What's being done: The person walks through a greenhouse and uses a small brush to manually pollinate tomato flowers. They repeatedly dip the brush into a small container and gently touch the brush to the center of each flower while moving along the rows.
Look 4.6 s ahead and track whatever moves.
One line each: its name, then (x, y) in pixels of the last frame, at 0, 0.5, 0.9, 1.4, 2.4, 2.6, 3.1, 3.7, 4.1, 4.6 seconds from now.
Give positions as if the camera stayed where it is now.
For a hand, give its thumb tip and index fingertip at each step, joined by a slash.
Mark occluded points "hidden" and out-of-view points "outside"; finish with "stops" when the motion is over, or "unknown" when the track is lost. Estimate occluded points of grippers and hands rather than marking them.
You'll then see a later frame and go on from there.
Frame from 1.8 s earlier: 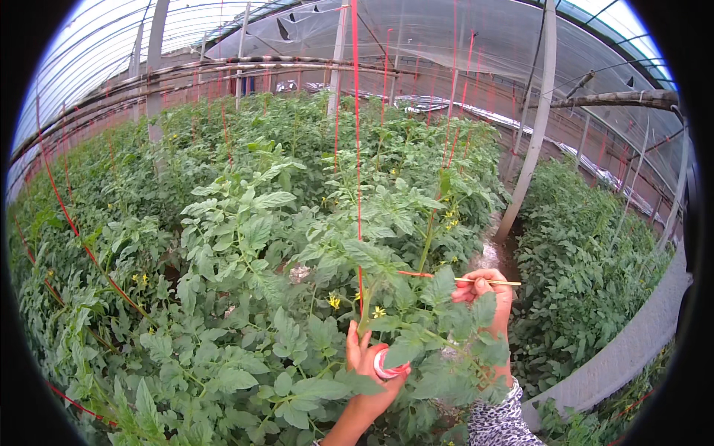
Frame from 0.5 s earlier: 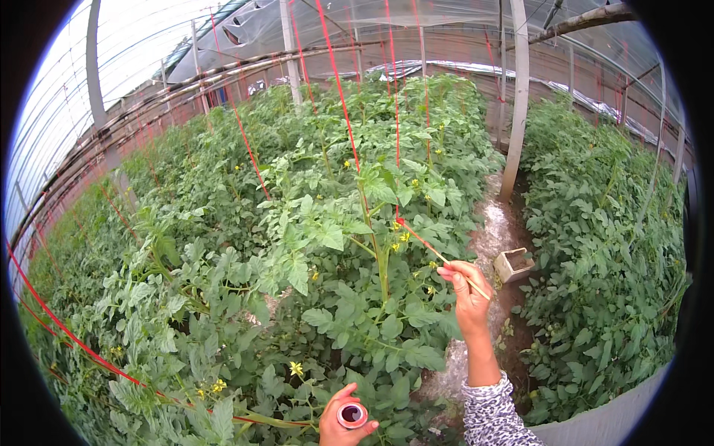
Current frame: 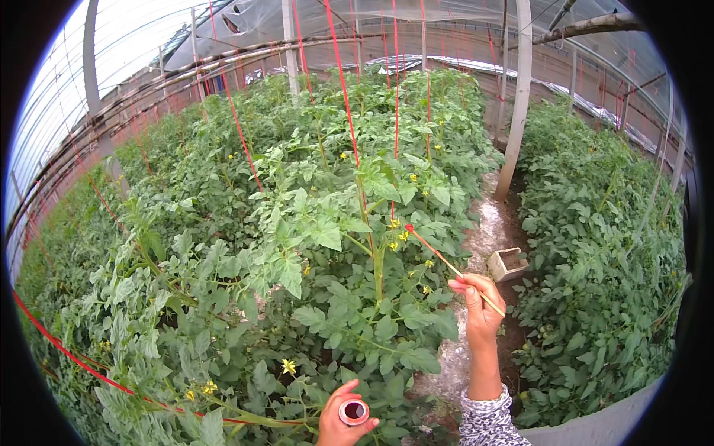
thin wooden brush with red tip: (455, 271) (450, 279) (438, 282) (431, 272) (465, 302) (479, 350) (483, 414) (539, 372) (553, 325) (508, 263)
small white jar of red liquid: (354, 413) (352, 412) (352, 411) (349, 411) (347, 413) (354, 412) (410, 417) (466, 373) (492, 321) (462, 267)
left hand: (379, 421)/(359, 399) (381, 421)/(358, 397) (379, 420)/(358, 398) (373, 420)/(354, 398) (376, 423)/(352, 400) (380, 423)/(360, 403) (414, 423)/(414, 404) (467, 381)/(472, 360) (494, 329)/(497, 308) (473, 277)/(466, 256)
right hand: (469, 286)/(463, 277) (465, 294)/(460, 285) (453, 298)/(448, 289) (446, 287)/(441, 278) (482, 321)/(476, 314) (519, 357)/(506, 352) (486, 415)/(482, 412) (545, 375)/(541, 372) (573, 321)/(566, 325) (536, 249)/(531, 258)

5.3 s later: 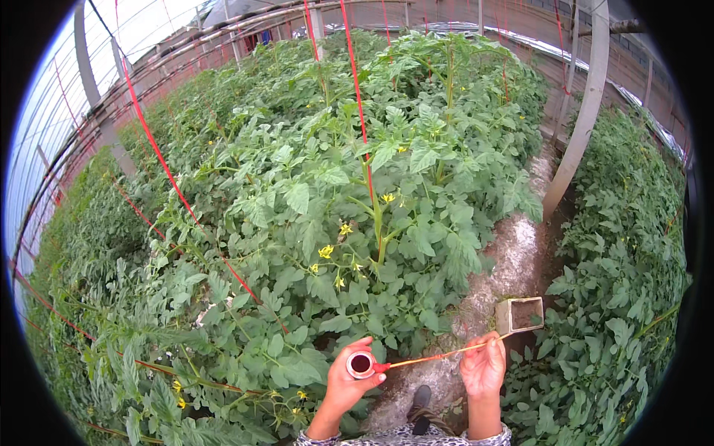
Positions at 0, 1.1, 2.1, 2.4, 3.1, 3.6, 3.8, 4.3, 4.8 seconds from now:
thin wooden brush with red tip: (448, 355) (458, 225) (468, 227) (477, 225) (537, 213) (529, 119) (504, 120) (496, 105) (485, 111)
small white jar of red liquid: (360, 365) (389, 302) (395, 289) (398, 292) (495, 277) (519, 227) (497, 228) (487, 226) (483, 231)
left hand: (387, 376)/(370, 353) (415, 307)/(393, 286) (419, 295)/(399, 274) (422, 298)/(403, 276) (515, 294)/(506, 265) (537, 232)/(520, 217) (515, 231)/(495, 216) (502, 231)/(485, 223) (499, 237)/(482, 224)
right hand: (496, 338)/(485, 342) (476, 238)/(471, 230) (494, 236)/(487, 230) (506, 236)/(500, 229) (569, 215)/(562, 215) (556, 124)/(547, 122) (521, 123)/(514, 120) (506, 101)/(501, 102) (497, 105)/(492, 107)

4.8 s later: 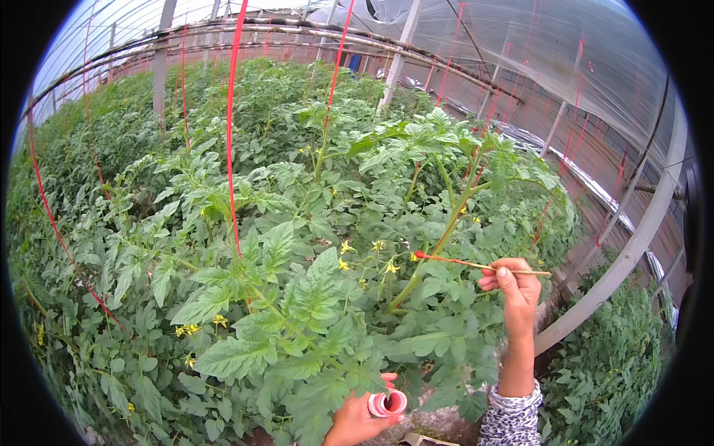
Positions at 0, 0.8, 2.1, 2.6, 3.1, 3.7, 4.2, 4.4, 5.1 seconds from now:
thin wooden brush with red tip: (482, 266) (508, 241) (490, 429) (522, 412) (552, 373) (553, 314) (550, 262) (545, 255) (543, 248)
small white jar of red liquid: (387, 404) (366, 396) (401, 434) (458, 421) (507, 371) (535, 303) (536, 288) stops
left hand: (401, 420)/(392, 395) (391, 414)/(375, 386) outside/(408, 425) (461, 430)/(464, 415) (511, 382)/(513, 366) (542, 312)/(539, 300) (543, 293)/(536, 283) stops
right hand: (502, 266)/(495, 264) (516, 250)/(511, 245) (499, 433)/(496, 427) (526, 414)/(521, 413) (570, 374)/(563, 375) (569, 308)/(565, 313) (556, 269)/(554, 267) (550, 261)/(547, 258) (548, 252)/(545, 250)

